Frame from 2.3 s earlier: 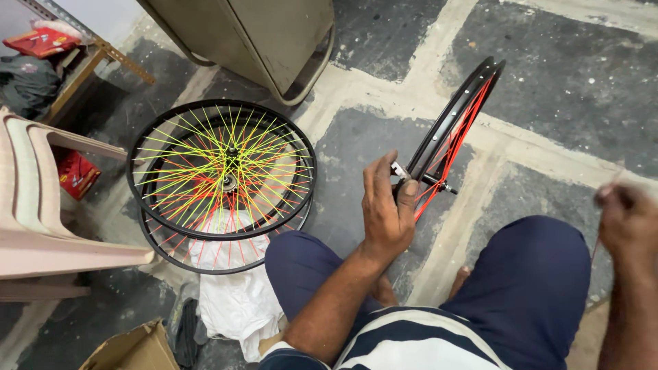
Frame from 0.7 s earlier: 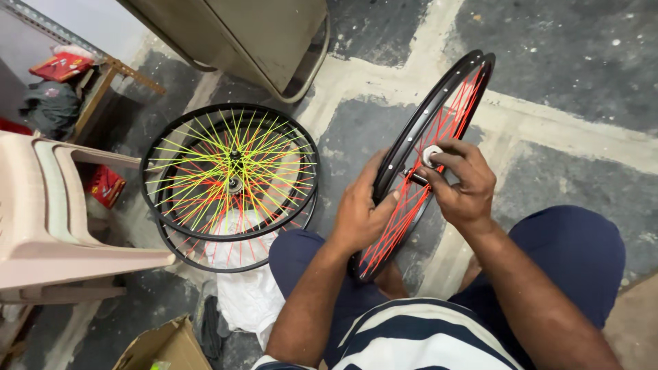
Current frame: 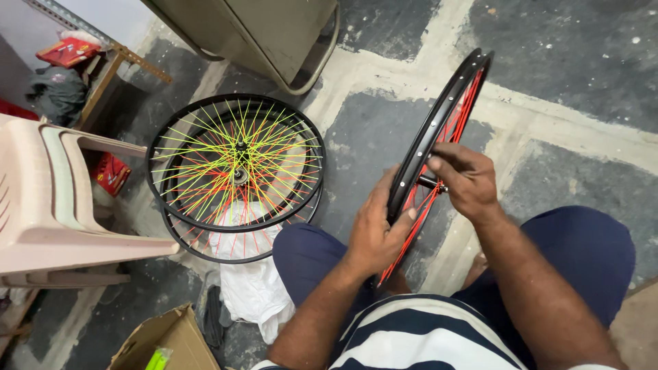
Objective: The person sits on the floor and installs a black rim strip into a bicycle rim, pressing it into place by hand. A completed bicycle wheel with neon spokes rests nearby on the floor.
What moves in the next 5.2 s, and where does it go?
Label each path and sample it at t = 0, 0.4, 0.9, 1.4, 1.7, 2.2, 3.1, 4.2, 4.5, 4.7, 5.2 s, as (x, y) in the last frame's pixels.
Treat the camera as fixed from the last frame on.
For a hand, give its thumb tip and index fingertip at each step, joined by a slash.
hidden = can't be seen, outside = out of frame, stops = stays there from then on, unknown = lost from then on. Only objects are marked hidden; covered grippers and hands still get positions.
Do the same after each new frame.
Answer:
black bicycle wheel with red-orange spokes: (427, 175) (417, 173) (415, 175) (415, 171) (412, 176) (412, 174) (417, 171) (425, 168) (427, 164) (424, 168) (422, 177)
left hand: (411, 210)/(395, 166) (413, 218)/(382, 174) (415, 221)/(389, 177) (414, 221)/(383, 178) (416, 221)/(383, 176) (414, 221)/(381, 175) (418, 224)/(384, 175) (395, 180)/(407, 150) (417, 141)/(445, 150) (425, 145)/(445, 158) (409, 161)/(431, 164)
right hand: (432, 164)/(429, 150) (415, 164)/(432, 158) (432, 160)/(418, 145) (429, 169)/(431, 154) (428, 171)/(418, 150) (428, 167)/(421, 153) (414, 170)/(433, 166) (412, 148)/(440, 148) (429, 153)/(433, 140) (427, 175)/(420, 141) (413, 166)/(423, 147)

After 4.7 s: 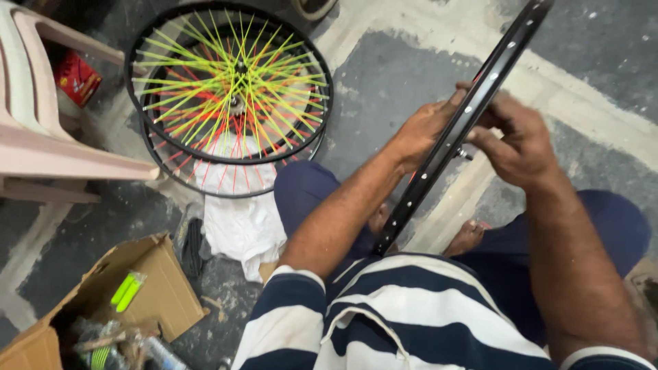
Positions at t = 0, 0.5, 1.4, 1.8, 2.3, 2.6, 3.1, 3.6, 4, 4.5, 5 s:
black bicycle wheel with red-orange spokes: (458, 128) (453, 138) (453, 144) (457, 142) (462, 133) (451, 145) (451, 139) (451, 143) (454, 137) (448, 137) (456, 133)
small round silver spoke wrench: hidden hidden hidden hidden (483, 115) (461, 125) (458, 129) hidden hidden hidden hidden
left hand: (463, 103)/(476, 121) (439, 119)/(461, 126) (449, 105)/(469, 124) (414, 99)/(467, 130) (437, 208)/(439, 137) (433, 185)/(438, 112) (439, 180)/(424, 102) (430, 142)/(438, 111) (454, 108)/(478, 116) (452, 103)/(475, 101) (440, 113)/(469, 114)
right hand: (465, 135)/(466, 96) (450, 124)/(466, 104) (462, 146)/(466, 105) (450, 122)/(471, 126) (477, 104)/(485, 97) (468, 128)/(469, 111) (461, 123)/(444, 114) (446, 119)/(461, 116) (460, 138)/(462, 102) (461, 124)/(471, 92) (453, 118)/(470, 104)

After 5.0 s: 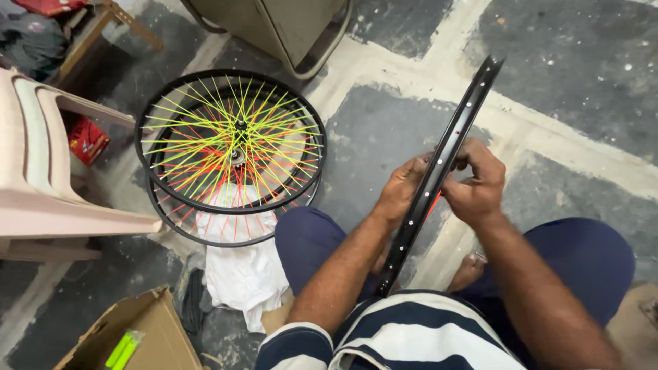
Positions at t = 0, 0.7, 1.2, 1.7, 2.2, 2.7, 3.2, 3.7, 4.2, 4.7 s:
black bicycle wheel with red-orange spokes: (434, 178) (432, 181) (435, 185) (433, 188) (426, 174) (420, 184) (417, 188) (419, 184) stops
small round silver spoke wrench: hidden hidden hidden hidden (438, 156) (420, 169) (420, 180) (422, 176) (426, 180) (427, 175)
left hand: (418, 161)/(444, 160) (419, 171)/(440, 171) (417, 162)/(435, 161) (424, 160)/(443, 179) (416, 210)/(414, 170) (414, 193)/(408, 160) (411, 198)/(406, 168) (414, 197)/(411, 167) stops
right hand: (429, 166)/(442, 153) (426, 170)/(436, 158) (418, 171)/(442, 170) (437, 190)/(427, 157) (428, 176)/(437, 147) (421, 161)/(410, 155) (404, 178)/(416, 175) (413, 183)/(415, 159) (406, 178)/(408, 167) (419, 182)/(414, 164)

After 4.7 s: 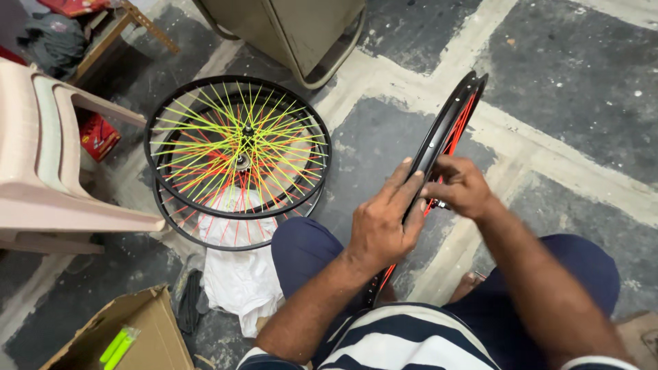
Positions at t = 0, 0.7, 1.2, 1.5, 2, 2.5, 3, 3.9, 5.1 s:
small round silver spoke wrench: (431, 182) (445, 146) hidden hidden hidden hidden (438, 165) (426, 179) hidden
left hand: (420, 204)/(420, 173) (413, 213)/(409, 175) (428, 212)/(399, 166) (412, 170)/(437, 169) (420, 168)/(438, 180) (417, 167)/(439, 169) (420, 231)/(402, 183) (424, 207)/(397, 159) (428, 213)/(403, 165)
right hand: (422, 188)/(418, 170) (452, 155)/(447, 145) (432, 182)/(431, 158) (424, 173)/(443, 162) (417, 171)/(433, 157) (426, 176)/(434, 156) (431, 174)/(439, 149) (415, 172)/(433, 165) (430, 177)/(415, 158)

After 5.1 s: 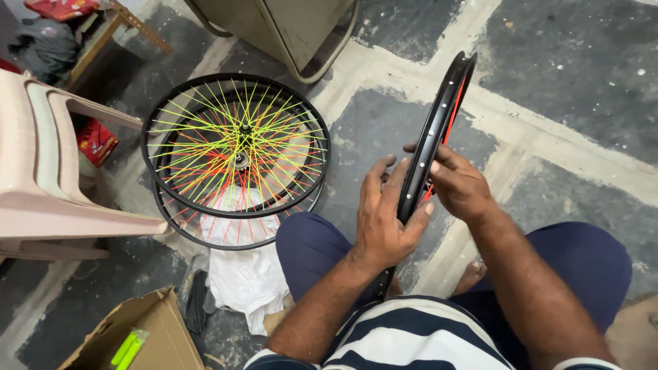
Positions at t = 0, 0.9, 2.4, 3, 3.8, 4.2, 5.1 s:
left hand: (429, 209)/(402, 161) (427, 203)/(400, 157) (424, 207)/(398, 161) (426, 204)/(400, 159) (426, 206)/(401, 160) (430, 206)/(412, 157) (423, 210)/(416, 167)
right hand: (430, 171)/(415, 152) (427, 172)/(415, 158) (429, 169)/(417, 154) (425, 173)/(424, 161) (428, 171)/(418, 156) (426, 175)/(435, 164) (421, 175)/(428, 165)

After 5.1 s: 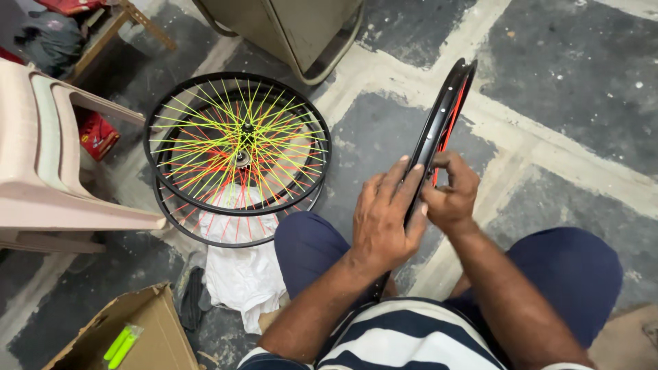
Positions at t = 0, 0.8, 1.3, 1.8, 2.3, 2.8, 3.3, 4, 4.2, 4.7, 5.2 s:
black bicycle wheel with red-orange spokes: (426, 176) (425, 177) (422, 177) (424, 178) (427, 177) (419, 172) (417, 161) (419, 158) (420, 164) (419, 173) (416, 181)
small round silver spoke wrench: (430, 176) hidden hidden hidden hidden (415, 174) (429, 175) stops
left hand: (423, 209)/(417, 166) (432, 201)/(396, 147) (418, 140)/(443, 148) (410, 163)/(433, 163) (421, 212)/(410, 179) (409, 195)/(402, 164) (424, 191)/(413, 158) (423, 189)/(416, 159) (423, 195)/(417, 166) (423, 200)/(416, 172) (435, 162)/(397, 105)
right hand: (420, 175)/(427, 165) (437, 167)/(431, 146) (429, 179)/(429, 144) (417, 164)/(427, 149) (439, 168)/(433, 151) (419, 177)/(422, 161) (428, 177)/(423, 149) (422, 164)/(424, 144) (439, 182)/(420, 169) (434, 183)/(431, 176) (422, 189)/(429, 173)

